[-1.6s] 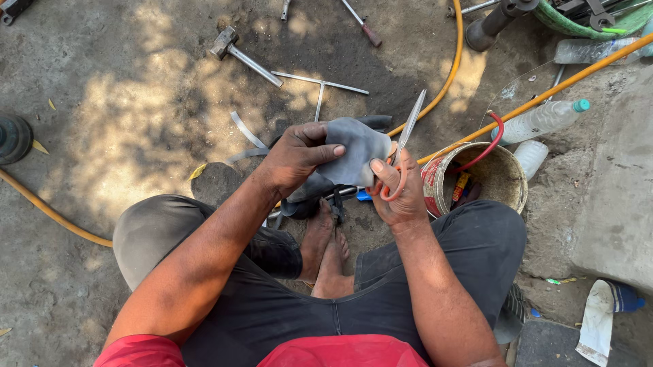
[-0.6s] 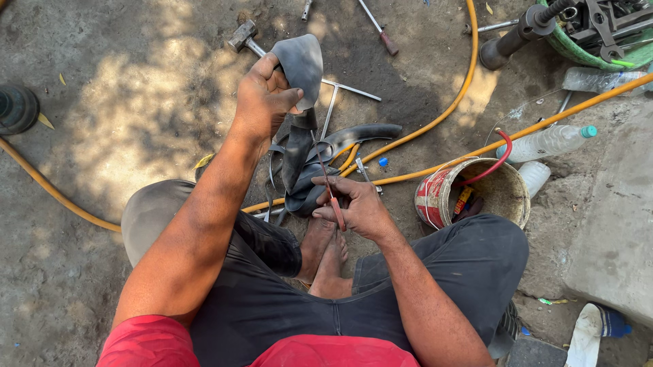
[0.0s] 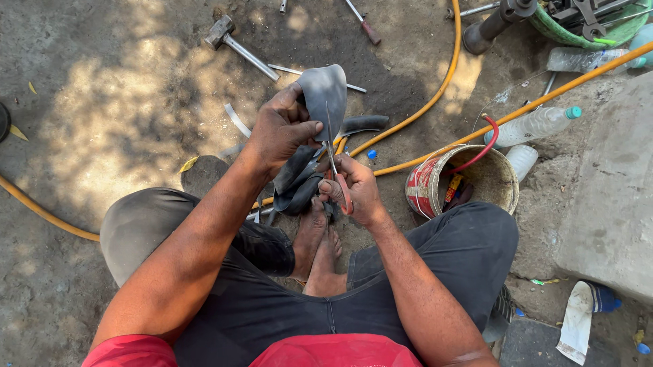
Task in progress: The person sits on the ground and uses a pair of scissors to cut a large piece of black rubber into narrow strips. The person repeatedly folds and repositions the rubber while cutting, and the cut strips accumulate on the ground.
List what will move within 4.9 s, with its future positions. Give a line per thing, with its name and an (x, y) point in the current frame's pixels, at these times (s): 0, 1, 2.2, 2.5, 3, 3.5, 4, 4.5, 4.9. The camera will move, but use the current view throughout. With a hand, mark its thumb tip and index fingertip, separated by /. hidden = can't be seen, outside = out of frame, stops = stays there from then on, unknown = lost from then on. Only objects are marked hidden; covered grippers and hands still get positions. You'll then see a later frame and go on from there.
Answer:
orange-handled scissors: (336, 169) (330, 166) (332, 177) (328, 175) (349, 167) (341, 174) (334, 175) (346, 175) (338, 169)
large piece of black rubber: (322, 107) (304, 106) (322, 108) (308, 99) (342, 118) (319, 109) (325, 106) (343, 126) (341, 127)
left hand: (320, 126)/(318, 84) (311, 113)/(300, 76) (321, 133)/(312, 75) (310, 124)/(306, 61) (341, 148)/(330, 91) (321, 119)/(313, 72) (320, 126)/(313, 72) (334, 150)/(333, 97) (322, 116)/(329, 107)
right hand: (323, 183)/(321, 169) (315, 183)/(321, 179) (321, 188)/(318, 181) (325, 189)/(314, 187) (341, 170)/(334, 170) (321, 189)/(327, 174) (320, 185)/(322, 175) (329, 180)/(330, 167) (320, 184)/(327, 170)

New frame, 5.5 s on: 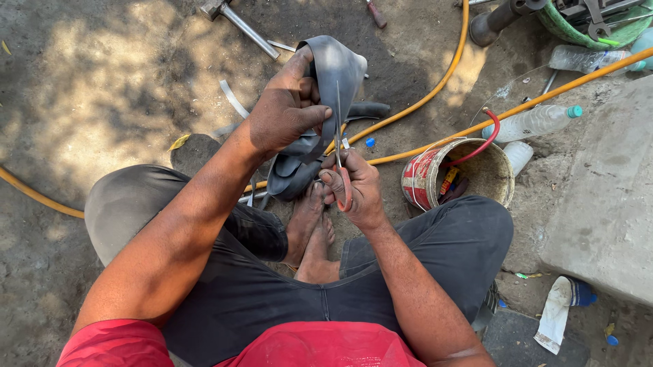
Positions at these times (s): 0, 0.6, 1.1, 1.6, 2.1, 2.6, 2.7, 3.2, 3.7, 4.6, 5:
orange-handled scissors: (340, 161) (334, 160) (327, 177) (332, 160) (325, 163) (334, 158) (330, 160) (335, 157) (322, 158) (331, 161) (329, 155)
large piece of black rubber: (333, 90) (337, 109) (328, 82) (338, 91) (332, 105) (342, 110) (335, 108) (339, 96) (326, 102) (330, 104) (332, 103)
left hand: (327, 113)/(322, 47) (309, 76)/(317, 83) (302, 55)/(313, 51) (324, 96)/(330, 54) (314, 125)/(323, 80) (324, 126)/(331, 93) (320, 110)/(325, 83) (325, 121)/(329, 73) (315, 112)/(322, 89) (324, 126)/(328, 87) (320, 108)/(322, 82)
right hand: (321, 175)/(323, 165) (313, 178)/(326, 164) (307, 194)/(318, 176) (309, 177)/(315, 165) (306, 183)/(322, 166) (314, 172)/(325, 161) (310, 175)/(322, 164) (319, 173)/(327, 163) (306, 176)/(320, 160) (314, 174)/(323, 167) (314, 169)/(320, 162)

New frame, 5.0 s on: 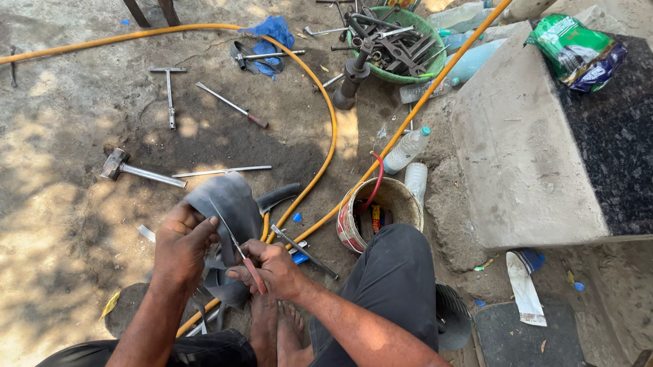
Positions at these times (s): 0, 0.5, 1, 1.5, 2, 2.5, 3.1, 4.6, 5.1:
orange-handled scissors: (242, 255) (248, 256) (249, 259) (252, 254) (252, 260) (254, 255) (251, 262) (255, 254) (242, 276)
large piece of black rubber: (229, 211) (237, 218) (237, 216) (241, 216) (228, 208) (241, 210) (232, 206) (244, 207) (194, 204)
left hand: (218, 221)/(214, 199) (232, 233)/(226, 200) (225, 228)/(218, 204) (238, 235)/(233, 212) (229, 230)/(210, 189) (238, 240)/(230, 198) (231, 233)/(214, 189) (242, 239)/(227, 196) (178, 212)/(174, 220)
right hand: (231, 275)/(239, 264) (235, 272)/(242, 263) (233, 278)/(238, 263) (239, 275)/(247, 265) (235, 278)/(239, 262) (236, 269)/(244, 257) (233, 279)/(236, 261) (236, 269)/(243, 255) (224, 307)/(234, 278)

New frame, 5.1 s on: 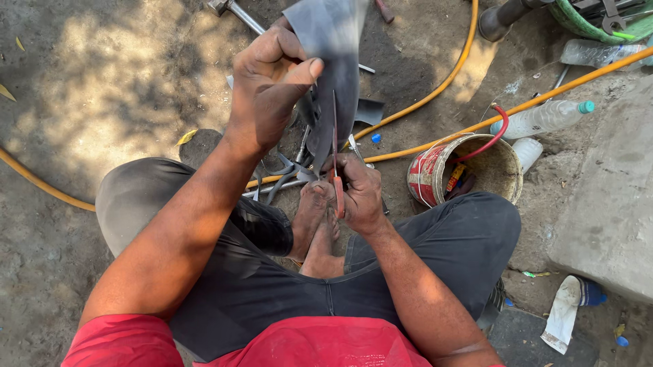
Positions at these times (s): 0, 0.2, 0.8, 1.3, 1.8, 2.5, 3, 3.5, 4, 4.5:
orange-handled scissors: (336, 168) (327, 164) (329, 159) (350, 150) (350, 151) (335, 147) (343, 157) (349, 156) (339, 158) (352, 159)
large piece of black rubber: (332, 66) (327, 87) (328, 59) (355, 85) (354, 101) (341, 80) (348, 98) (353, 97) (344, 102) (353, 97)
left hand: (314, 66)/(303, 75) (303, 56)/(297, 63) (319, 78)/(305, 24) (345, 108)/(330, 54) (343, 108)/(341, 89) (334, 105)/(337, 67) (334, 103)/(336, 77) (343, 122)/(346, 70) (330, 93)/(333, 74) (352, 110)/(354, 79)
right hand: (311, 189)/(325, 166) (307, 178)/(315, 166) (309, 173)/(316, 164) (329, 158)/(334, 150) (332, 158)/(336, 152) (322, 162)/(332, 162) (327, 165)/(331, 167) (328, 160)/(334, 157) (320, 170)/(328, 165) (334, 168)/(337, 153)

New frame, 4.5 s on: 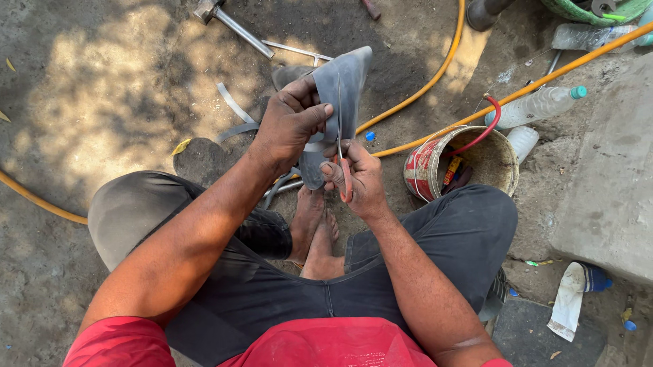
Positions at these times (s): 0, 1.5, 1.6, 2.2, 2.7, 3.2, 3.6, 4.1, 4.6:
orange-handled scissors: (342, 158) (338, 165) (335, 165) (334, 161) (336, 162) (339, 157) (338, 163) (336, 162) (326, 165)
large piece of black rubber: (339, 97) (331, 92) (328, 93) (332, 95) (332, 87) (338, 96) (333, 91) (341, 102) (324, 78)
left hand: (338, 110)/(339, 79) (321, 113)/(312, 46) (321, 109)/(314, 43) (315, 86)/(316, 57) (325, 107)/(320, 48) (325, 91)/(323, 58) (325, 115)/(317, 48) (328, 108)/(330, 68) (315, 105)/(304, 40)
right hand: (323, 168)/(327, 154) (321, 175)/(322, 163) (317, 176)/(321, 162) (314, 175)/(320, 164) (319, 172)/(323, 164) (318, 168)/(323, 154) (317, 176)/(322, 164) (315, 174)/(319, 163) (305, 182)/(317, 168)

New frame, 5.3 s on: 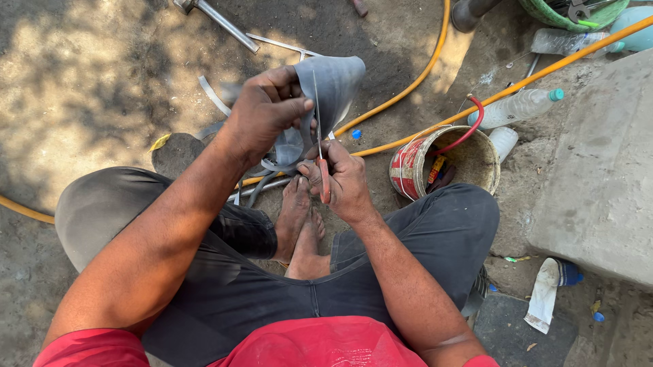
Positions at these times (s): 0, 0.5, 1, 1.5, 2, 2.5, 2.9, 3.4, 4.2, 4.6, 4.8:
large piece of black rubber: (325, 97) (327, 96) (317, 87) (327, 84) (315, 90) (322, 90) (322, 100) (312, 80) (310, 88) (332, 92) (332, 100)
left hand: (309, 105)/(316, 74) (318, 112)/(315, 62) (307, 95)/(303, 61) (316, 112)/(311, 50) (304, 94)/(298, 61) (312, 113)/(307, 52) (312, 108)/(313, 76) (304, 109)/(302, 45) (307, 112)/(296, 44) (318, 126)/(314, 66) (319, 122)/(321, 83)

